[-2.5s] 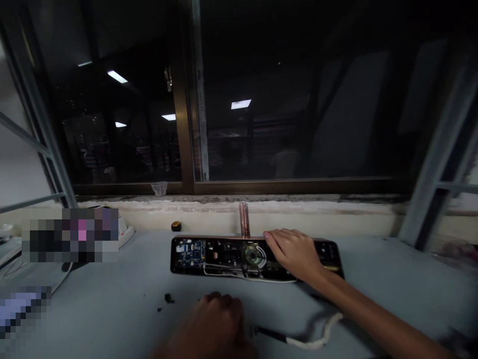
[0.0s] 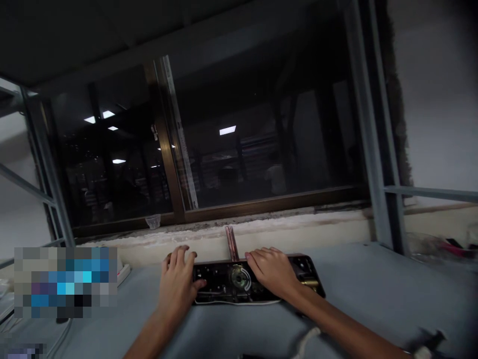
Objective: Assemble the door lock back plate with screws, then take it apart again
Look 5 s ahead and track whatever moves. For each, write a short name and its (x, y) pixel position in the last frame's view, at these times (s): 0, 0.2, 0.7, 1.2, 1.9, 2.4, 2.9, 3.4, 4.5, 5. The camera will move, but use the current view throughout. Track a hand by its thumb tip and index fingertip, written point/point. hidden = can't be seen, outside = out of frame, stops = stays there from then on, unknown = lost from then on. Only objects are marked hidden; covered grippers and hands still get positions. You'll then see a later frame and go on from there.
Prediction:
left hand: (198, 277)/(197, 260) (200, 281)/(200, 264) (192, 270)/(195, 259) (178, 294)/(182, 290) (180, 281)/(186, 282) (183, 281)/(186, 283) (181, 279)/(186, 269) (180, 284)/(184, 269) (182, 286)/(184, 287) (183, 286)/(187, 282)

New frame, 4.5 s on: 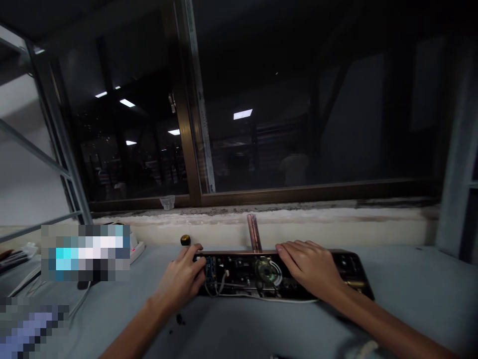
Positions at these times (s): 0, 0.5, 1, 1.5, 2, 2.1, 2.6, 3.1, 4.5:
white sleeved cable: (364, 350) (364, 350) (364, 350) outside (284, 280) (283, 279) (265, 276) (268, 262) (262, 261)
left hand: (200, 269)/(202, 270) (202, 269)/(205, 265) (201, 264)/(202, 265) outside/(293, 351) (216, 270)/(217, 270) (214, 264)/(217, 263) (212, 262)/(213, 262) (215, 269)/(220, 264) (211, 263)/(215, 260)
right hand: (280, 246)/(282, 257) (279, 245)/(284, 257) (276, 248)/(284, 254) (275, 247)/(282, 253) (277, 247)/(280, 254) (278, 247)/(279, 255) (272, 283)/(273, 280) (270, 267)/(273, 272) (262, 265)/(273, 274)

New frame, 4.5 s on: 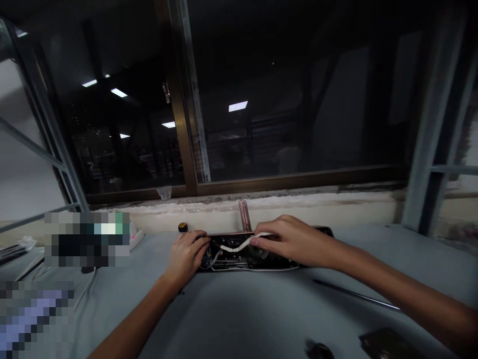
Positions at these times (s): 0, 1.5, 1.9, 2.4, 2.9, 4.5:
white sleeved cable: (252, 239) (244, 237) (245, 239) (244, 239) (245, 241) (238, 233)
left hand: (207, 244)/(210, 241) (206, 242)/(209, 238) (207, 244)/(209, 240) (207, 243)/(212, 242) (201, 243)/(210, 244) (178, 230)/(182, 224)
right hand: (251, 240)/(261, 248) (250, 231)/(256, 243) (250, 235)/(253, 243) (249, 236)/(253, 243) (249, 237)/(252, 242) (333, 233)/(332, 244)

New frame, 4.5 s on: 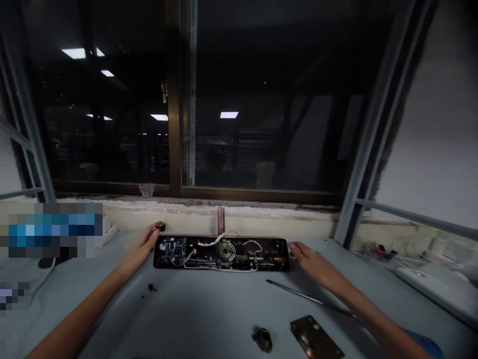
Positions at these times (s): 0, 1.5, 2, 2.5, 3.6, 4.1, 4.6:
white sleeved cable: (221, 236) (221, 236) (221, 236) (219, 231) (227, 221) stops
black lock back plate: hidden hidden hidden hidden (265, 188) (272, 186) (275, 188)
small round black hub: (262, 338) (262, 338) hidden hidden hidden hidden (224, 243)

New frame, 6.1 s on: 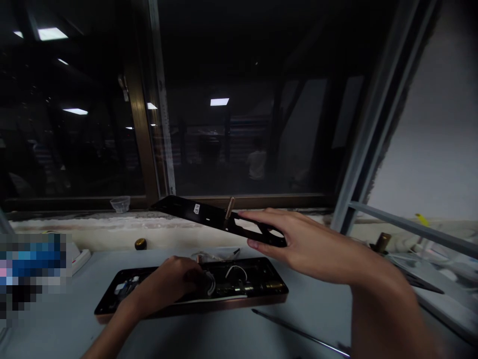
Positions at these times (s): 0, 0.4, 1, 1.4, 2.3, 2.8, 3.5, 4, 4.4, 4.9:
white sleeved cable: (205, 255) (205, 255) (205, 255) (205, 255) (205, 255) (205, 255) (205, 255) (182, 229) (179, 216) (175, 220)
black lock back plate: (250, 227) (248, 226) (246, 232) (248, 234) (241, 235) (218, 248) (211, 234) (238, 214) (247, 196) (215, 212)
small rectangular brass plate: hidden outside outside (260, 354) (209, 282) stops
left hand: (191, 283)/(204, 282) (221, 308)/(234, 302) outside (236, 336)/(240, 343) (205, 281)/(211, 281) (141, 253)/(147, 251) (145, 259)/(154, 254) (178, 234)/(185, 233) (166, 228)/(173, 228) (167, 230)/(176, 230)
right hand: (247, 240)/(235, 212) (247, 241)/(237, 211) (249, 252)/(235, 216) (249, 248)/(236, 216) (239, 249)/(229, 220) (205, 268)/(200, 237) (202, 245)/(203, 220) (231, 222)/(231, 201) (238, 205)/(241, 183) (207, 222)/(215, 196)

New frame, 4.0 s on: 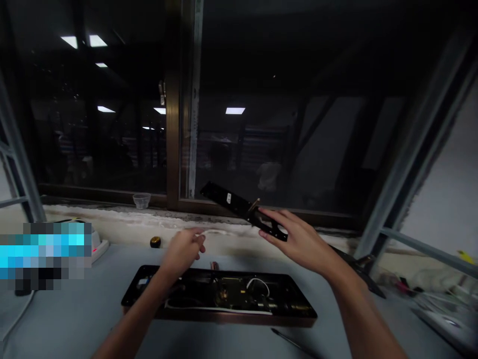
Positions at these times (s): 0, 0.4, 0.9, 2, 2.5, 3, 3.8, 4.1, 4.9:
copper-edged door lock body: (220, 296) (220, 296) (220, 296) (220, 296) (220, 296) (220, 296) (220, 296) (220, 296) (224, 305)
white sleeved cable: (213, 231) (212, 219) (207, 222) (212, 230) (232, 232) (236, 267) (238, 262) (248, 252) (256, 277)
black lock back plate: (269, 224) (282, 207) (244, 219) (244, 220) (231, 229) (221, 260) (229, 289) stops
left hand: (203, 236)/(207, 236) (193, 228)/(198, 229) (195, 230)/(201, 232) (194, 233)/(197, 238) (207, 239)/(210, 249) (171, 286)/(177, 295) (181, 324)/(190, 269) (175, 323)/(185, 272) (171, 321)/(188, 273)
right hand: (263, 232)/(261, 210) (273, 215)/(275, 193) (238, 228)/(244, 203) (237, 226)/(238, 208) (226, 238)/(226, 212) (214, 268)/(208, 247) (228, 253)/(243, 277) (236, 236)/(247, 261) (261, 293)/(256, 266)

